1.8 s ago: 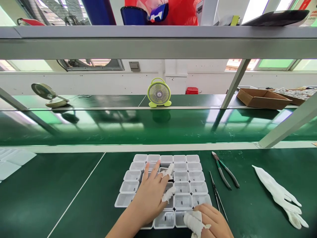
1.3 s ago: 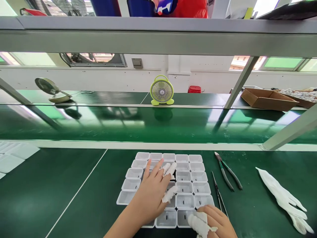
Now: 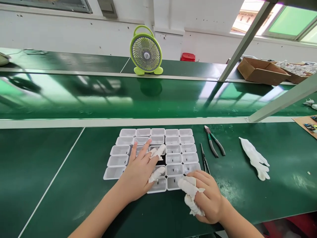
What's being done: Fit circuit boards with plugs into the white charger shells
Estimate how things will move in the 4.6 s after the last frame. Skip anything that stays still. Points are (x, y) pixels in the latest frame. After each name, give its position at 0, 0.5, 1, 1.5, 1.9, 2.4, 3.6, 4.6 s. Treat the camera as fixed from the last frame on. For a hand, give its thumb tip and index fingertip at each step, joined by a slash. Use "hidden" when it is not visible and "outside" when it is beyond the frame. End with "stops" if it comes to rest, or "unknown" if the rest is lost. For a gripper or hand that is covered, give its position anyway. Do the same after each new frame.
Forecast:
white charger shell: (173, 159) (173, 159) (170, 159) (158, 159) stops
white charger shell: (174, 170) (174, 170) (174, 170) (174, 170) (174, 169) (173, 159) stops
white charger shell: (174, 183) (174, 183) (174, 183) (174, 183) hidden hidden (176, 182) (175, 170)
left hand: (158, 168)/(157, 164) (155, 171)/(157, 168) (162, 179)/(164, 173) (151, 168)/(154, 165) (170, 191)/(172, 183) (165, 186)/(170, 177) (175, 197)/(175, 201) (172, 184)/(177, 182)
right hand: (189, 196)/(180, 196) (189, 196)/(180, 195) (189, 197)/(183, 199) (187, 197)/(182, 199) (189, 198)/(183, 198) (188, 197)/(183, 199) (193, 199)/(184, 197) (192, 202)/(180, 193)

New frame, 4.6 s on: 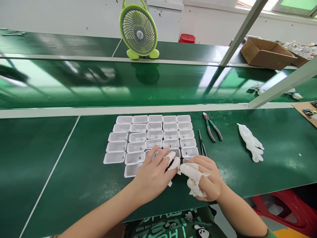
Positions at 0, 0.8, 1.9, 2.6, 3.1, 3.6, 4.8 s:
white charger shell: (132, 171) (132, 171) (133, 170) (154, 165) stops
left hand: (170, 166)/(176, 164) (179, 181)/(184, 180) (156, 180)/(161, 169) (162, 176)/(174, 175) (157, 161)/(157, 151) (102, 127)/(109, 123) (158, 177)/(164, 172)
right hand: (190, 180)/(178, 173) (201, 181)/(188, 170) (195, 177)/(181, 167) (199, 176)/(187, 163) (196, 157)/(187, 150) (188, 158)/(177, 152) (220, 116)/(224, 102)

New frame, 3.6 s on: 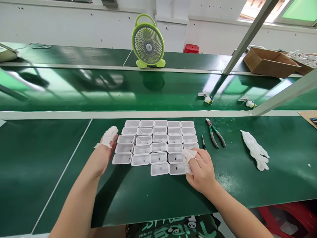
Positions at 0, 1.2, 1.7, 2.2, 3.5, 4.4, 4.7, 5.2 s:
white charger shell: (159, 169) (159, 169) (159, 169) (163, 171) (160, 179) (161, 188) (156, 191) (177, 179)
circuit board with white plug: (248, 102) (248, 102) (229, 101) (212, 109) hidden (210, 167) (213, 174) (214, 182)
left hand: (113, 130)/(118, 127) (162, 180)/(168, 176) unknown
right hand: (191, 163)/(180, 156) (222, 123)/(227, 109) (221, 107)/(224, 103) (210, 111)/(211, 106) (226, 145)/(221, 129) (208, 173)/(202, 141) (207, 185)/(202, 148) (218, 211)/(212, 157)

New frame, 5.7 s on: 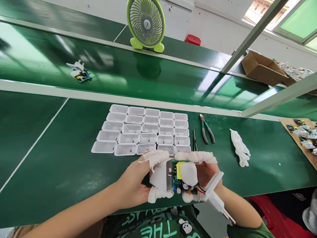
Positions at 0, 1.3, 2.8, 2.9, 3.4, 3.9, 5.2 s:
white charger shell: (161, 176) (160, 174) (159, 178) (157, 183) stops
circuit board with white plug: (187, 177) (188, 175) (191, 184) (182, 186) (173, 184) (172, 182) (169, 183)
left hand: (169, 189)/(170, 153) (163, 185)/(164, 153) (168, 185)/(167, 159) (163, 178)/(168, 158) (161, 177)/(166, 164) (161, 178)/(161, 171) (159, 177)/(159, 176)
right hand: (182, 204)/(185, 158) (183, 204)/(192, 156) (184, 223)/(188, 161) (176, 221)/(185, 168) (171, 205)/(178, 166) (170, 198)/(174, 164) (171, 194)/(171, 165)

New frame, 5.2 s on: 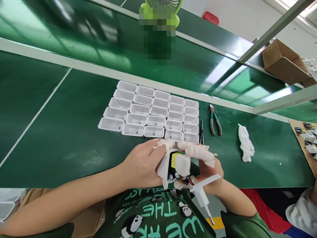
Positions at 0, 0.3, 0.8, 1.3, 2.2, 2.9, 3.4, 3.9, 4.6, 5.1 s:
white charger shell: (166, 167) (170, 172) (191, 213) (180, 178) (180, 184) (173, 172) (200, 176) (204, 173) (203, 172) (205, 175)
circuit board with white plug: (181, 168) (184, 175) (196, 218) (178, 175) (178, 181) (173, 175) (198, 171) (201, 170) (200, 168) (201, 171)
left hand: (168, 161)/(169, 159) (177, 173)/(177, 160) (186, 220)/(208, 175) (173, 203)/(155, 172) (160, 191)/(172, 200) (165, 164)/(173, 155) (154, 168)/(161, 165) (151, 169)/(159, 168) (156, 172)/(163, 169) unknown
right hand: (181, 178)/(185, 150) (180, 187)/(186, 159) outside/(205, 204) (179, 183)/(183, 165) (175, 182)/(184, 165) (176, 185)/(175, 176) (198, 181)/(203, 174) (203, 184)/(217, 174) (201, 182)/(209, 167) (200, 181)/(209, 167)

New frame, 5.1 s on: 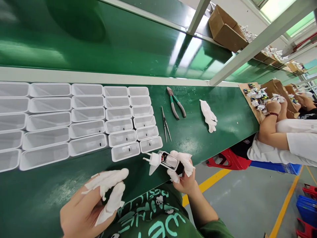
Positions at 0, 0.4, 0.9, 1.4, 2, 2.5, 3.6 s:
white charger shell: (172, 163) (169, 162) (169, 162) (174, 161) (179, 160) (167, 180) (173, 187)
circuit board with white plug: (167, 161) (166, 160) (166, 160) (170, 160) (175, 160) (178, 152) (168, 188)

